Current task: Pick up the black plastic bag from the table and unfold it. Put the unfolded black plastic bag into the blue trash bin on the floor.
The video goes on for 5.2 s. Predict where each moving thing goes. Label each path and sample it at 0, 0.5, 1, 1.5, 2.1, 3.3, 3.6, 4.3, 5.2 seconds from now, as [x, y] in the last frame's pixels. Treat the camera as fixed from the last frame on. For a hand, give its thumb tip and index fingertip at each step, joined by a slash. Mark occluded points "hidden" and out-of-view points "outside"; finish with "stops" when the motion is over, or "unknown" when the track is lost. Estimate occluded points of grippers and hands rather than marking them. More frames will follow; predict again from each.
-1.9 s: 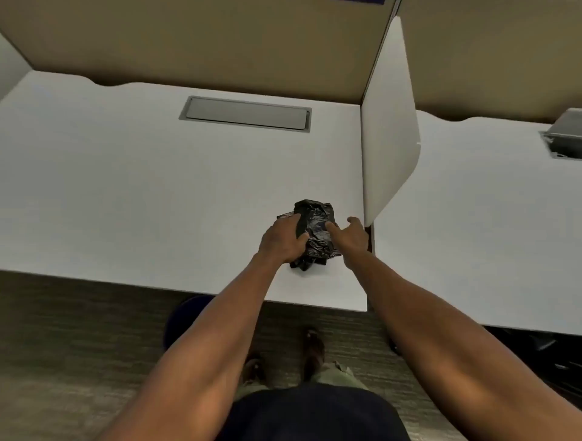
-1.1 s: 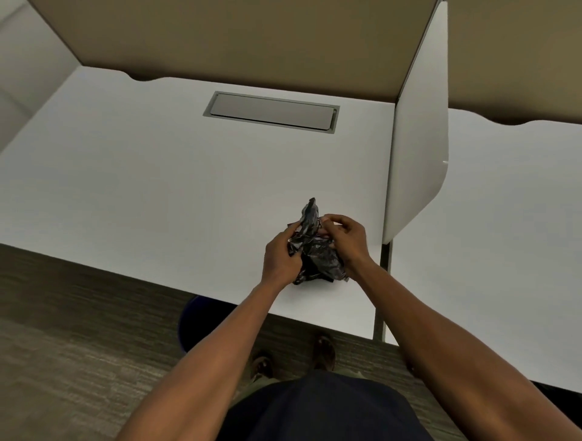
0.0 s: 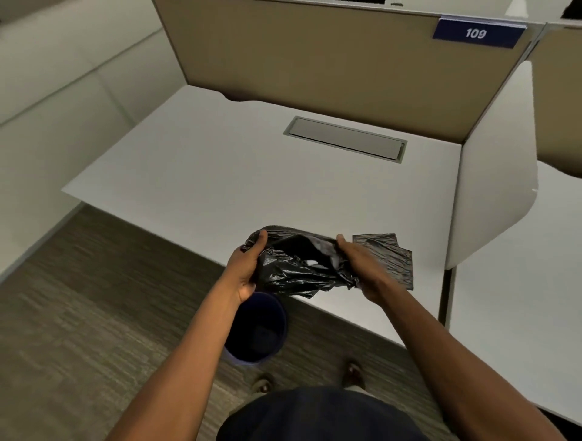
black plastic trash bag: [300, 261] [206, 284] [227, 268] [193, 330] [167, 333] [160, 302] [177, 317] [199, 330] [217, 302]
left hand: [270, 234]/[277, 243] [182, 264]/[202, 256] [167, 304]/[173, 294] [167, 347]/[180, 327] [98, 352]/[105, 346] [152, 326]/[154, 311] [127, 362]/[125, 344] [134, 359]/[149, 349] [183, 312]/[178, 294]
right hand: [335, 235]/[324, 248] [249, 257]/[242, 262] [257, 243]/[241, 249] [204, 288]/[210, 313] [196, 279]/[199, 292] [174, 300]/[188, 307] [227, 311]/[223, 323] [249, 329]/[250, 320] [262, 298]/[255, 301]

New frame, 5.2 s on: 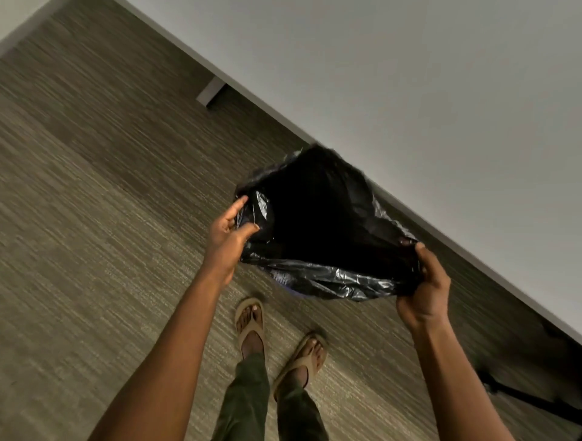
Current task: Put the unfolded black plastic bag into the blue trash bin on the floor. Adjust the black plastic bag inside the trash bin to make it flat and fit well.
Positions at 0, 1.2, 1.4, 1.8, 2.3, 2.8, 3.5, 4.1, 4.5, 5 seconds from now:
black plastic trash bag: [323, 227] [312, 257] [310, 254] [306, 239] [304, 234] [307, 238] [311, 241] [309, 248] stops
left hand: [257, 226]/[249, 194] [278, 249]/[270, 235] [277, 251]/[270, 238] [276, 244]/[274, 212] [285, 231]/[276, 213] [264, 218]/[273, 228] [290, 262]/[292, 244] [269, 290]/[275, 283] [269, 291]/[274, 281] [266, 240]/[266, 236]
right hand: [413, 246]/[400, 247] [356, 254]/[365, 255] [324, 257]/[330, 239] [336, 229]/[339, 229] [319, 210]/[331, 206] [331, 250]/[343, 227] [339, 277]/[354, 252] [332, 295]/[351, 260] [325, 290]/[357, 263] [358, 262]/[361, 259]

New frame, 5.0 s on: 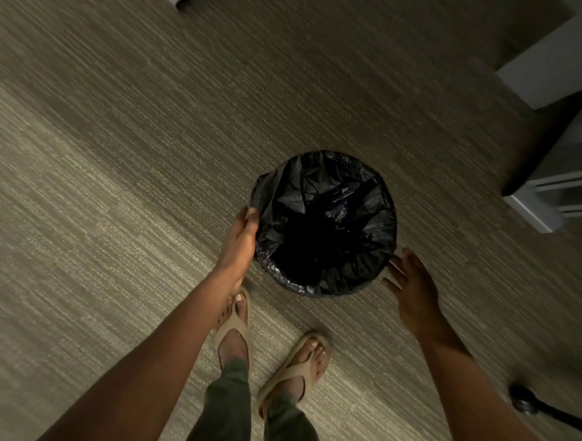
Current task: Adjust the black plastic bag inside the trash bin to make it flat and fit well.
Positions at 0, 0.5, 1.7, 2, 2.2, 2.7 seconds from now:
black plastic trash bag: [324, 224] [327, 224] [327, 223] [326, 226] [326, 222] [313, 209]
left hand: [256, 209]/[256, 205] [253, 182]/[252, 180] [263, 204]/[264, 199] [253, 217]/[234, 208] [261, 250]/[248, 241] [252, 237]/[248, 228]
right hand: [401, 252]/[400, 247] [408, 221]/[406, 219] [378, 249]/[391, 245] [387, 254]/[385, 248] [396, 257]/[396, 258] [362, 248]/[361, 242]

